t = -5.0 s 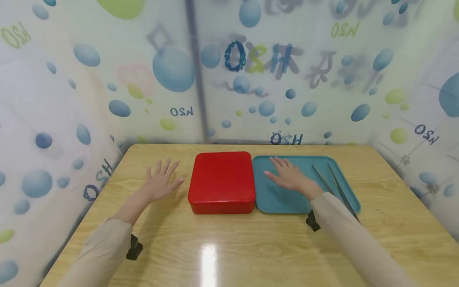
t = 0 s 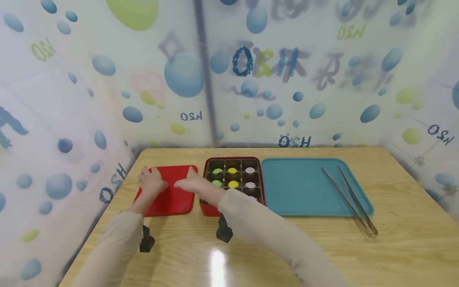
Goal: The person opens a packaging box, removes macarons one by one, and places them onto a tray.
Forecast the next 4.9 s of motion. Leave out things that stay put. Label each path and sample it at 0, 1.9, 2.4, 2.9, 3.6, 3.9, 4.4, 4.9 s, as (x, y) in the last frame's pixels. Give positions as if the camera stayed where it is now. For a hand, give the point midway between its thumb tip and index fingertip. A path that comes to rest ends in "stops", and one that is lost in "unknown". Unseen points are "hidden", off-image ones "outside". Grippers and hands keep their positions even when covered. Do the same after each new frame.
metal tongs: (351, 202) hidden hidden hidden (295, 153) (275, 149) (249, 152) (238, 144)
left hand: (156, 177) (203, 167) stops

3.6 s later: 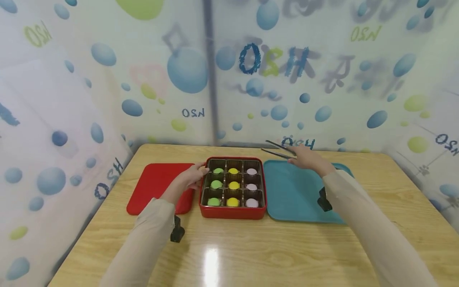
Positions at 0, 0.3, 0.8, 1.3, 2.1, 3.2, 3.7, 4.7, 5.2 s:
metal tongs: (302, 157) (281, 152) (254, 154) (242, 145) (239, 146) (289, 137) (312, 143) (313, 153) (309, 152)
green macaron: (218, 171) (218, 171) (218, 171) (218, 171) (217, 171) (250, 154) (272, 159) (276, 168) (276, 168)
right hand: (280, 154) (260, 152) (238, 161) (230, 157) (227, 158) (266, 144) (289, 150) (292, 160) (285, 156)

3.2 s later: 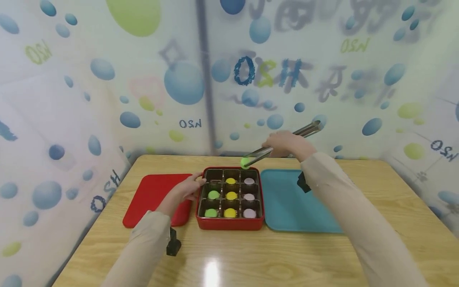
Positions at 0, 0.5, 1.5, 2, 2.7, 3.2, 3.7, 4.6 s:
metal tongs: (282, 145) (305, 151) (308, 161) (304, 160) (252, 165) (239, 163) (228, 160) (236, 163)
green macaron: (246, 163) (268, 167) (272, 176) stops
right hand: (262, 152) (285, 157) (289, 168) (281, 164) (238, 174) (226, 175) stops

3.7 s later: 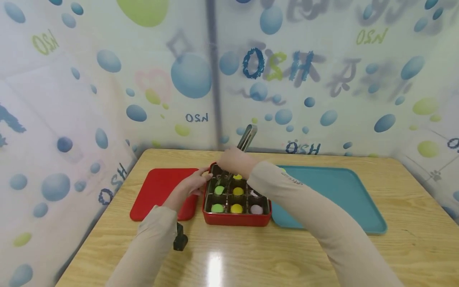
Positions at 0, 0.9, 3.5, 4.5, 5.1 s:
metal tongs: (235, 156) (244, 159) (337, 159) (337, 163) (314, 161)
green macaron: (219, 190) (220, 186) (306, 179) stops
right hand: (227, 171) (230, 171) (318, 168) (314, 171) (293, 167)

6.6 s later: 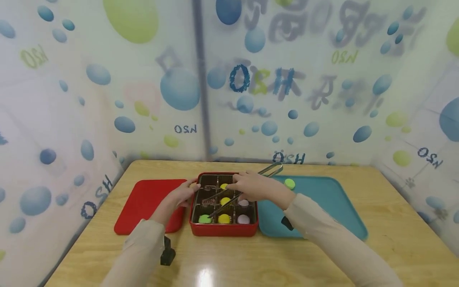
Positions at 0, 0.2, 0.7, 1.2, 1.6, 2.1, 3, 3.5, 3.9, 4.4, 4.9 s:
metal tongs: (242, 191) (239, 189) (226, 186) (227, 190) (237, 188) (256, 179) (299, 172) (325, 173) (345, 176) stops
green macaron: (204, 219) (204, 219) (204, 219) (203, 218) (206, 213) (218, 199) (259, 181) (286, 179) (305, 181) (309, 184) (308, 184)
right hand: (229, 195) (223, 198) (213, 200) (211, 204) (220, 201) (235, 189) (277, 177) (302, 177) (320, 181) stops

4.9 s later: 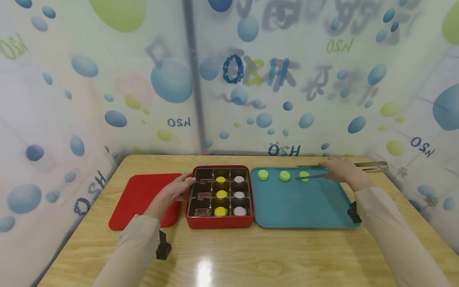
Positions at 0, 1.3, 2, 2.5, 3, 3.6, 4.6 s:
metal tongs: (342, 169) (268, 157) (245, 154) (241, 155) (247, 155) (262, 150) (302, 165)
yellow macaron: (220, 179) (220, 179) (220, 179) (220, 180) (219, 177) (229, 170) (266, 183)
right hand: (318, 173) (250, 164) (231, 165) (230, 167) (231, 166) (244, 159) (282, 173)

